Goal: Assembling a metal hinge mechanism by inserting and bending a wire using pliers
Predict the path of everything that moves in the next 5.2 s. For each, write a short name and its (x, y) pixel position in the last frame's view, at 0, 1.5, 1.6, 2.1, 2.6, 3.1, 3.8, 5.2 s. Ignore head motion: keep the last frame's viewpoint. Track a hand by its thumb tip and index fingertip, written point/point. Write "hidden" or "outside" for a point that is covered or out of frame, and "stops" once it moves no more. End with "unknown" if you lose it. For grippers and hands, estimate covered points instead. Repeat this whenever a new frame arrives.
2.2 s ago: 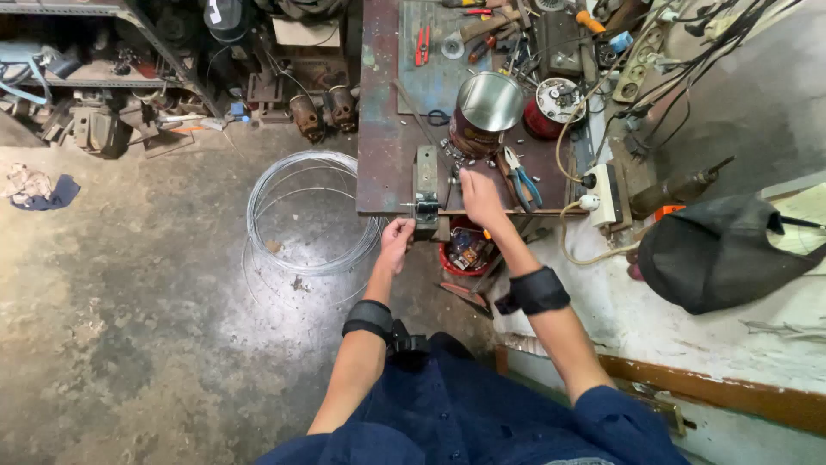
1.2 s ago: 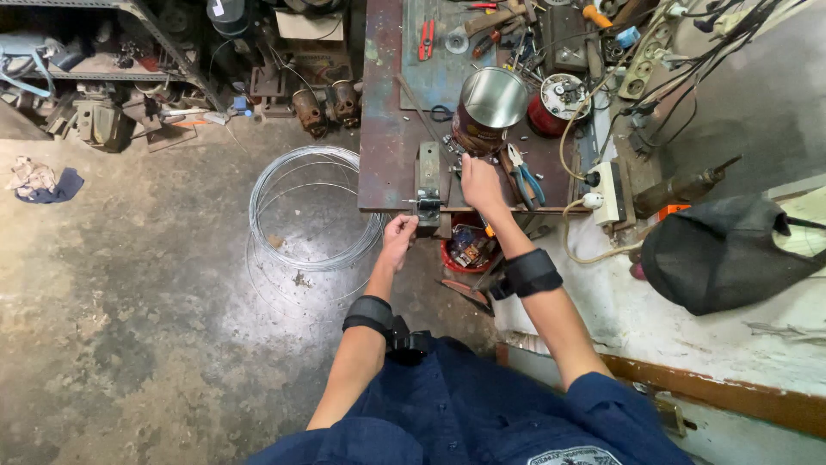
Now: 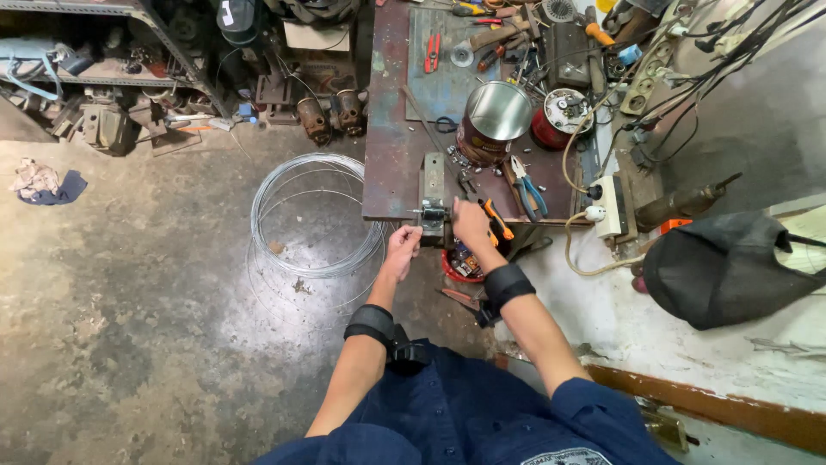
metal crank handle: (452, 212) (454, 192) (452, 196) (455, 234) (453, 203) (452, 234) (450, 210) (456, 211)
right hand: (454, 200)/(460, 211) (467, 160)/(470, 179) (459, 168)/(466, 185) (462, 239)/(467, 255) (459, 173)/(466, 190) (463, 237)/(469, 255) (454, 196)/(459, 210) (468, 204)/(470, 213)

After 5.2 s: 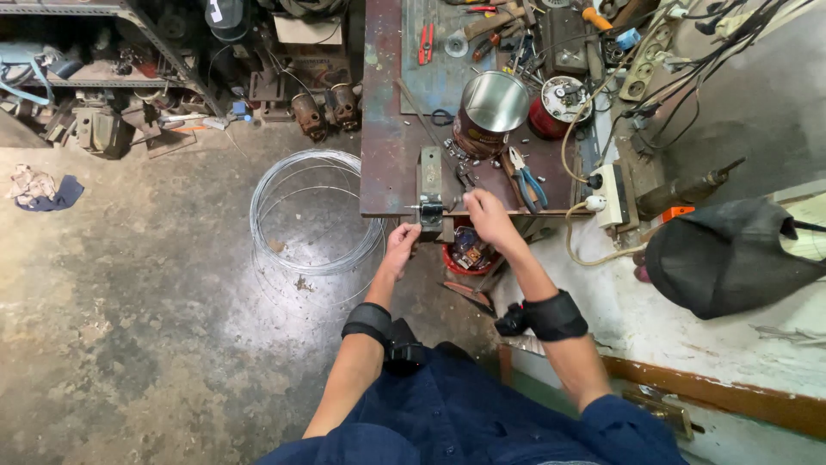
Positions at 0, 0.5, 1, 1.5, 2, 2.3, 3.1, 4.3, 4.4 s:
metal crank handle: (454, 203) (447, 221) (454, 218) (452, 223) (451, 221) (449, 216) (447, 217) (455, 183) (453, 187)
left hand: (419, 226)/(418, 233) (418, 226)/(415, 233) (421, 228)/(421, 231) (424, 213)/(423, 215) (420, 215)/(414, 210) (418, 212)/(421, 213) (414, 211)/(417, 212) (419, 218)/(420, 223) (420, 220)/(421, 223)
right hand: (467, 196)/(469, 205) (452, 219)/(452, 222) (458, 216)/(457, 219) (457, 223)/(455, 222) (455, 216)/(455, 219) (453, 213)/(454, 215) (449, 214)/(450, 221) (465, 153)/(466, 167) (462, 155)/(463, 169)

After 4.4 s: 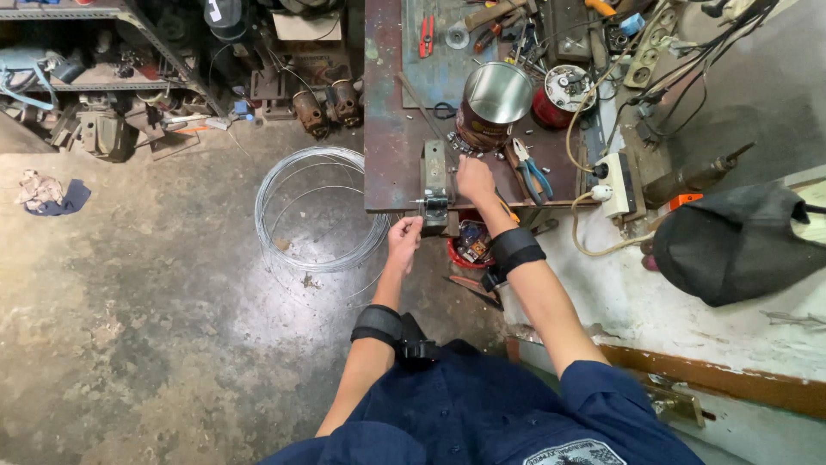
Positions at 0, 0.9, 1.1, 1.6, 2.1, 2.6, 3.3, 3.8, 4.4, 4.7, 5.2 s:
metal crank handle: (453, 185) (457, 185) (453, 181) (450, 208) (459, 207) (453, 199) (460, 210) (452, 201) (461, 202) (452, 186) (455, 224)
right hand: (461, 152)/(463, 166) (470, 158)/(472, 174) (463, 149)/(465, 165) (454, 200)/(461, 213) (471, 195)/(476, 209) (458, 180)/(463, 194) (471, 211)/(476, 214) (457, 194)/(458, 195) (469, 193)/(474, 200) (457, 161)/(462, 170) (460, 230)/(460, 237)

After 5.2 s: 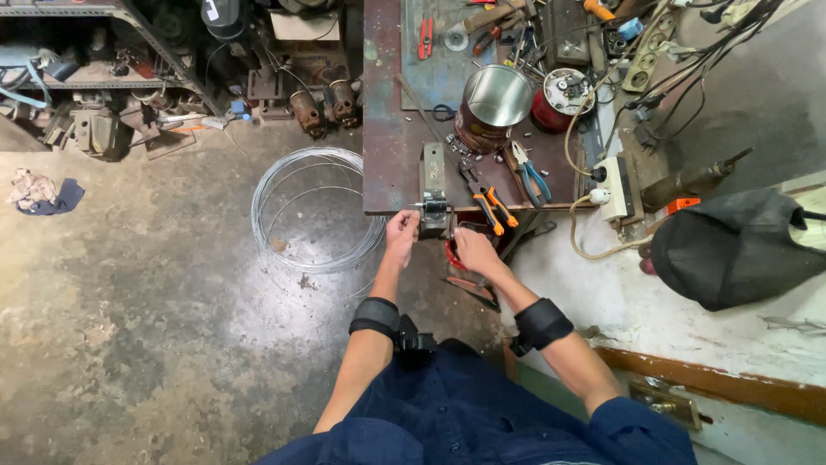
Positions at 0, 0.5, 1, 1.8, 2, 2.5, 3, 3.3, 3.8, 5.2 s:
metal crank handle: (452, 225) (458, 211) (457, 190) (453, 183) (458, 188) (460, 229) (447, 204) (447, 210) (447, 226) (460, 214)
length of steel wire: (364, 289) (362, 291) (364, 287) (364, 288) (366, 291) (397, 277) (394, 261) (394, 262) (399, 265) (404, 273)
left hand: (417, 213)/(417, 217) (418, 213)/(418, 203) (418, 213)/(419, 206) (417, 207)/(418, 201) (419, 209)/(418, 200) (429, 224)/(423, 201) (413, 206)/(415, 204) (416, 204)/(416, 200) (418, 206)/(417, 204) (361, 206)/(357, 201)
right hand: (456, 231)/(457, 238) (469, 204)/(472, 214) (465, 165)/(467, 178) (460, 155)/(461, 166) (467, 161)/(467, 172) (468, 239)/(468, 244) (451, 206)/(448, 203) (456, 212)/(457, 212) (456, 237)/(459, 235) (470, 218)/(472, 212)

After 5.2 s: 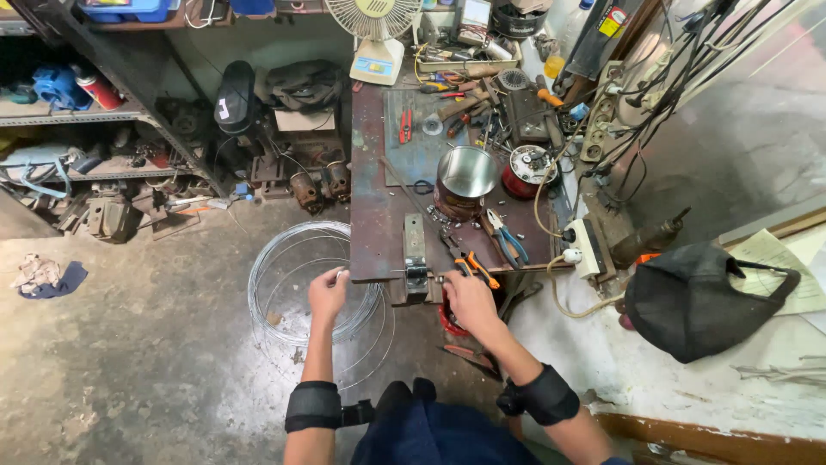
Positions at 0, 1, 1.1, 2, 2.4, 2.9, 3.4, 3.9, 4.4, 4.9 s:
orange-handled pliers: (465, 261) (465, 261) (465, 261) (460, 256) (454, 255) (447, 255) (440, 256) (440, 252) (445, 251) (457, 244)
length of steel wire: (390, 338) (380, 285) (378, 281) (378, 277) (379, 278) (377, 276) (381, 284) (381, 285) (383, 287) (382, 280)
left hand: (348, 274)/(344, 270) (434, 233)/(430, 233) (432, 231)/(429, 229) (422, 230)/(420, 222) (421, 230)/(419, 224) stops
right hand: (447, 282)/(449, 277) (427, 308)/(437, 279) (427, 307)/(437, 277) (469, 276)/(469, 259) (464, 271)/(461, 265) (454, 269)/(451, 266) (451, 265)/(448, 261) (439, 271)/(440, 265) (453, 268)/(455, 262) (465, 266)/(478, 253)

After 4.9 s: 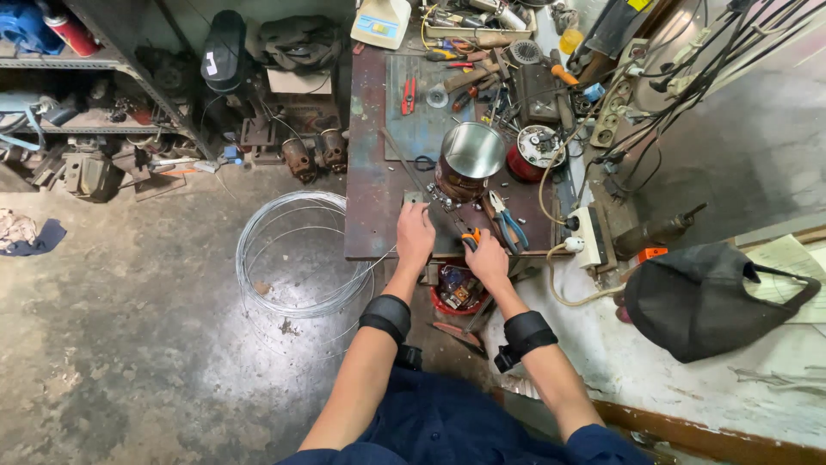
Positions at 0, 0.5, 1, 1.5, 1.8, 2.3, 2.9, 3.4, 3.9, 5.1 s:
length of steel wire: (379, 261) (376, 257) (371, 256) (363, 254) (349, 255) (329, 243) (360, 202) (361, 165) stops
left hand: (425, 212)/(427, 205) (427, 213)/(428, 204) (428, 212)/(428, 204) (426, 210)/(426, 205) (399, 209)/(399, 202) (402, 197)/(400, 195) (439, 230)/(440, 216) (433, 223)/(431, 212) (428, 216)/(426, 209) (442, 221)/(441, 207)
right hand: (466, 247)/(480, 234) (454, 247)/(478, 235) (455, 245)/(480, 226) (454, 243)/(480, 222) (452, 244)/(473, 222) (453, 246)/(473, 224) (453, 246)/(475, 225) (454, 247)/(476, 225) (437, 221)/(444, 209) (448, 220)/(448, 202)

